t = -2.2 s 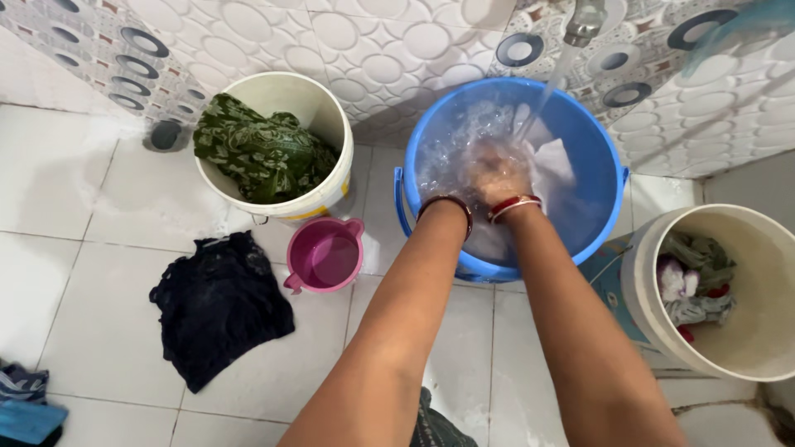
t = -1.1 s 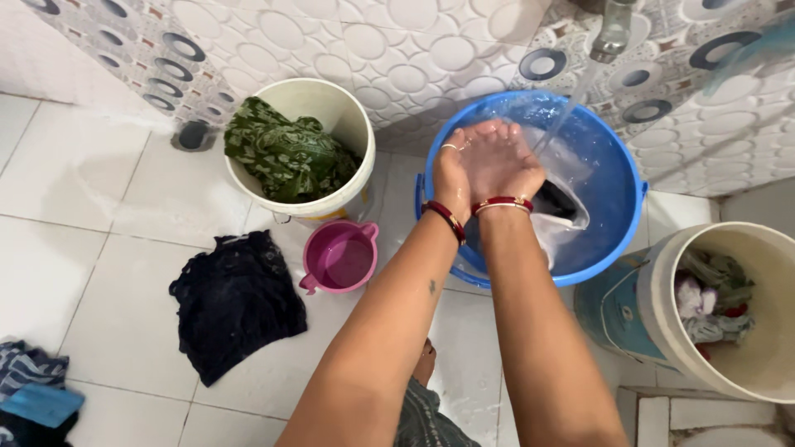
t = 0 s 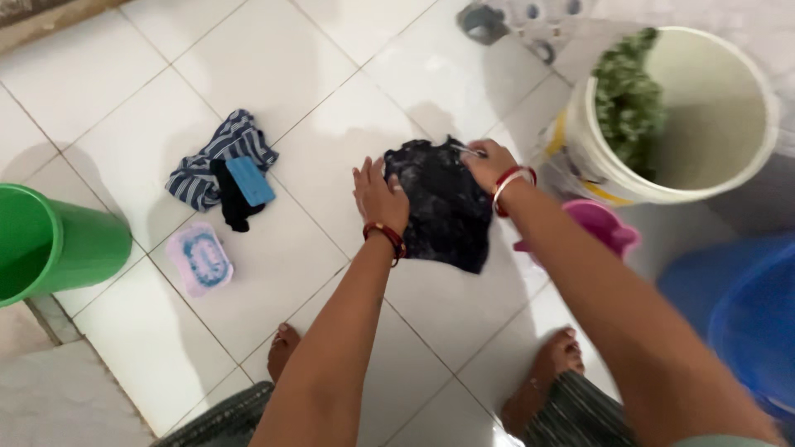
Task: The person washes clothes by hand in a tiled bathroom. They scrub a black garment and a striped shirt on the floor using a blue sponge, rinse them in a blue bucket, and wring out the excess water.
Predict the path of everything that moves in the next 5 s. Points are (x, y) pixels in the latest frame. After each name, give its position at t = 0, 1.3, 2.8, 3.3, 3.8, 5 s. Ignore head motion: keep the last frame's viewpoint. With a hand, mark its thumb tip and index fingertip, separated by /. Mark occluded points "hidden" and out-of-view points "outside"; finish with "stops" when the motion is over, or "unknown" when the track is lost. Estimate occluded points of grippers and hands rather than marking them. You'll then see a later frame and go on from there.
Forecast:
dark navy garment: (440, 205) (423, 226) (427, 195) (429, 179) (430, 183) (464, 208)
left hand: (397, 180)/(384, 157) (417, 252)/(394, 224) (410, 236)/(395, 217) (396, 158)/(402, 160) (416, 168)/(417, 178) (467, 241)/(490, 197)
right hand: (465, 155)/(473, 148) (419, 180)/(422, 183) (433, 197)/(443, 170) (457, 160)/(460, 162) (441, 171)/(447, 172) (485, 143)/(451, 160)

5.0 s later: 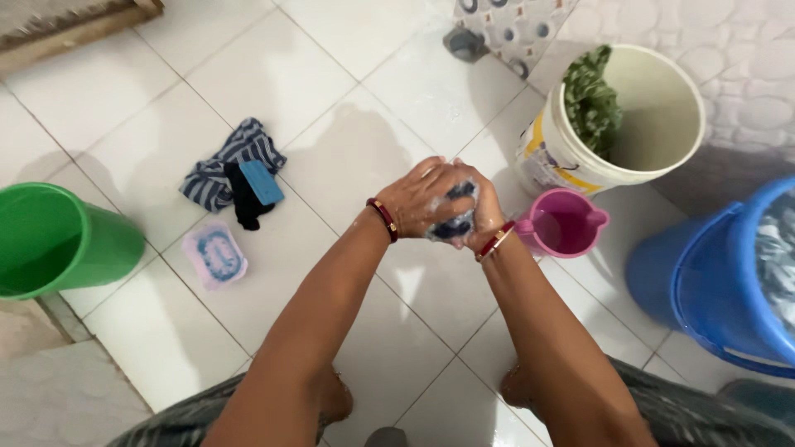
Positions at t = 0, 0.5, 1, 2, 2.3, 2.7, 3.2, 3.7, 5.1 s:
dark navy garment: (455, 209) (461, 183) (458, 158) (511, 162) (531, 167) (685, 194) outside (763, 247) hidden
left hand: (458, 237)/(474, 199) (474, 180)/(474, 179) (463, 132)/(452, 120) (467, 168)/(452, 148) (464, 148)/(437, 147) (644, 168)/(625, 152) outside (719, 307)/(741, 290) (718, 282)/(702, 274)
right hand: (466, 160)/(441, 175) (480, 153)/(448, 162) (471, 152)/(461, 130) (620, 113)/(593, 128) (659, 110)/(641, 123) outside outside (683, 314)/(699, 286) (717, 283)/(729, 266)

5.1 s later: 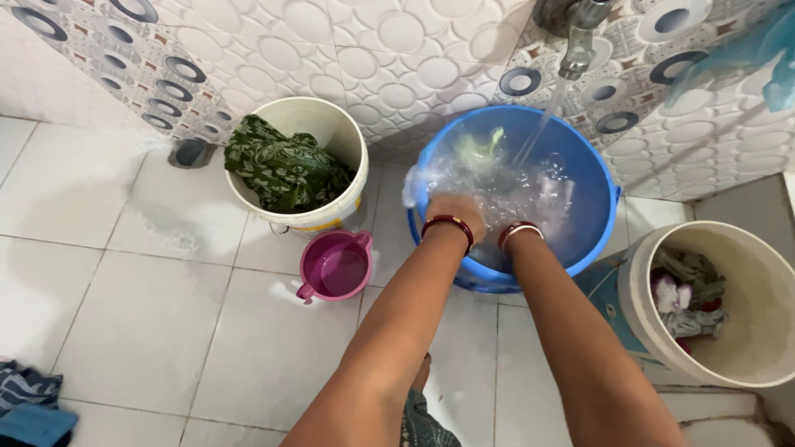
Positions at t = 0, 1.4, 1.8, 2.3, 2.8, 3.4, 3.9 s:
metal tap: (581, 27) (581, 27) (626, 64) (636, 76) (612, 62) hidden hidden
left hand: (474, 220)/(468, 217) (499, 250)/(498, 234) (581, 127)/(624, 72) (585, 102)/(602, 78) (491, 162)/(541, 107) (230, 259)/(236, 212) (122, 335)/(125, 310)
right hand: (488, 214)/(494, 193) (507, 238)/(505, 221) (625, 106)/(650, 37) (649, 89)/(651, 21) (536, 136)/(570, 58) (241, 246)/(237, 191) (151, 311)/(142, 276)

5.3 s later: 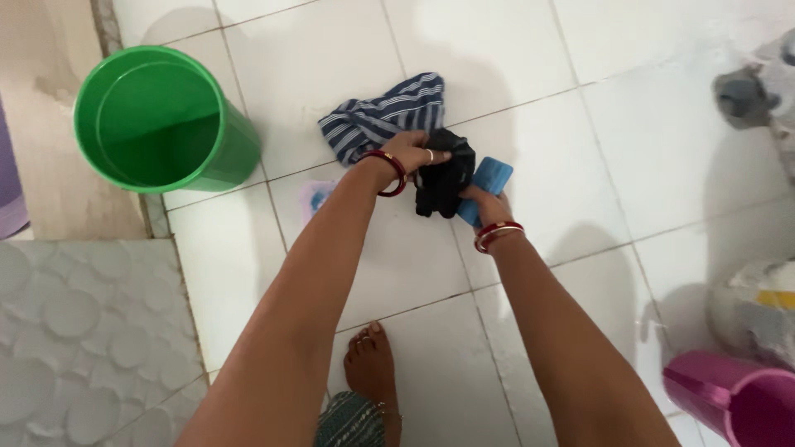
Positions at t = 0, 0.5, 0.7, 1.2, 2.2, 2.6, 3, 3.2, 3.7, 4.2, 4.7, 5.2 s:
black shorts with white trim: (443, 174) (652, 218) outside outside outside (659, 316) (599, 274) (610, 265) (601, 257) (584, 268) (597, 274) (593, 272)
blue soap bar (sponge): (486, 186) outside outside hidden outside outside (764, 296) (689, 279) (680, 253) (707, 242) (746, 301) outside
left hand: (445, 158)/(435, 151) (611, 137)/(612, 125) outside outside (692, 208)/(688, 192) (613, 336)/(589, 320) (554, 301)/(528, 247) (557, 311)/(523, 251) (558, 316)/(524, 254) stops
right hand: (464, 189)/(468, 182) (683, 246)/(686, 228) outside outside outside (717, 295)/(741, 290) (620, 263)/(641, 259) (549, 287)/(574, 256) (559, 278)/(576, 245) (578, 273)/(605, 247) (610, 324)/(640, 307) (614, 243)/(664, 234)

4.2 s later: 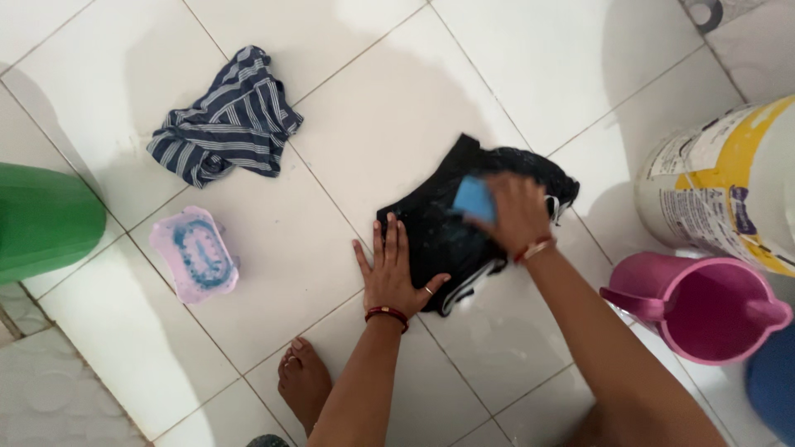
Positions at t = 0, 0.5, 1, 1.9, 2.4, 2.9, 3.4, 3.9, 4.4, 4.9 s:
black shorts with white trim: (460, 217) (471, 221) (466, 220) (442, 241) (436, 229) (461, 206) (470, 207) (473, 207) (471, 213) (465, 178)
blue soap bar (sponge): (475, 200) (526, 276) (585, 270) stops
left hand: (450, 278)/(397, 223) (451, 277)/(397, 219) (451, 278)/(399, 221) (447, 283)/(401, 223) (451, 282)/(401, 223) (453, 284)/(404, 225) (454, 284)/(404, 224) (455, 284)/(404, 225) (434, 266)/(405, 227) (414, 224)/(418, 189)
right hand: (465, 220)/(486, 181) (509, 265)/(537, 236) (494, 173)/(545, 145) (438, 245)/(445, 244) (457, 229)/(463, 229) (452, 225)/(446, 183) (473, 204)/(475, 160) (476, 193)/(489, 150) (468, 167)/(484, 126) (519, 98)/(504, 95)

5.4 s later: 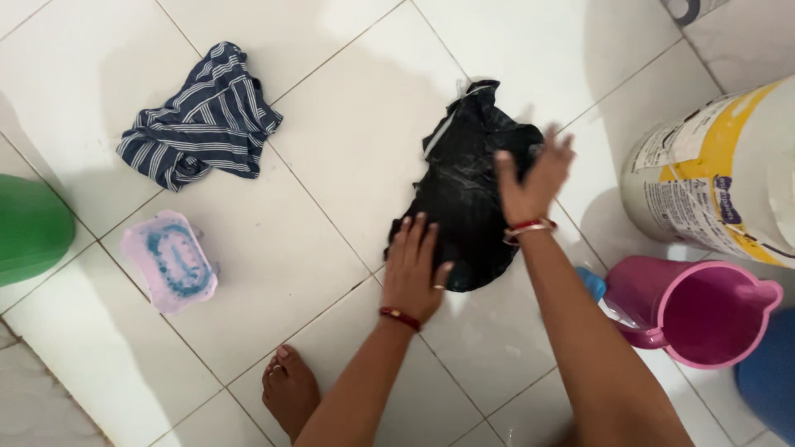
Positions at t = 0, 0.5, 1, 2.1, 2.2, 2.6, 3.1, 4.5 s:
black shorts with white trim: (470, 186) (461, 216) (468, 202) (485, 160) (475, 172) (490, 158) (488, 158) (696, 343)
left hand: (454, 265)/(436, 224) (437, 278)/(411, 230) (437, 277)/(414, 238) (438, 277)/(416, 232) (437, 276)/(415, 231) (437, 277)/(414, 234) (437, 274)/(414, 230) outside/(781, 379)
right hand: (502, 154)/(550, 124) (428, 237)/(439, 231) (426, 215)/(436, 209) (433, 224)/(427, 179) (468, 165)/(481, 117) (429, 209)/(418, 169) (427, 169)/(429, 124) outside/(656, 217)

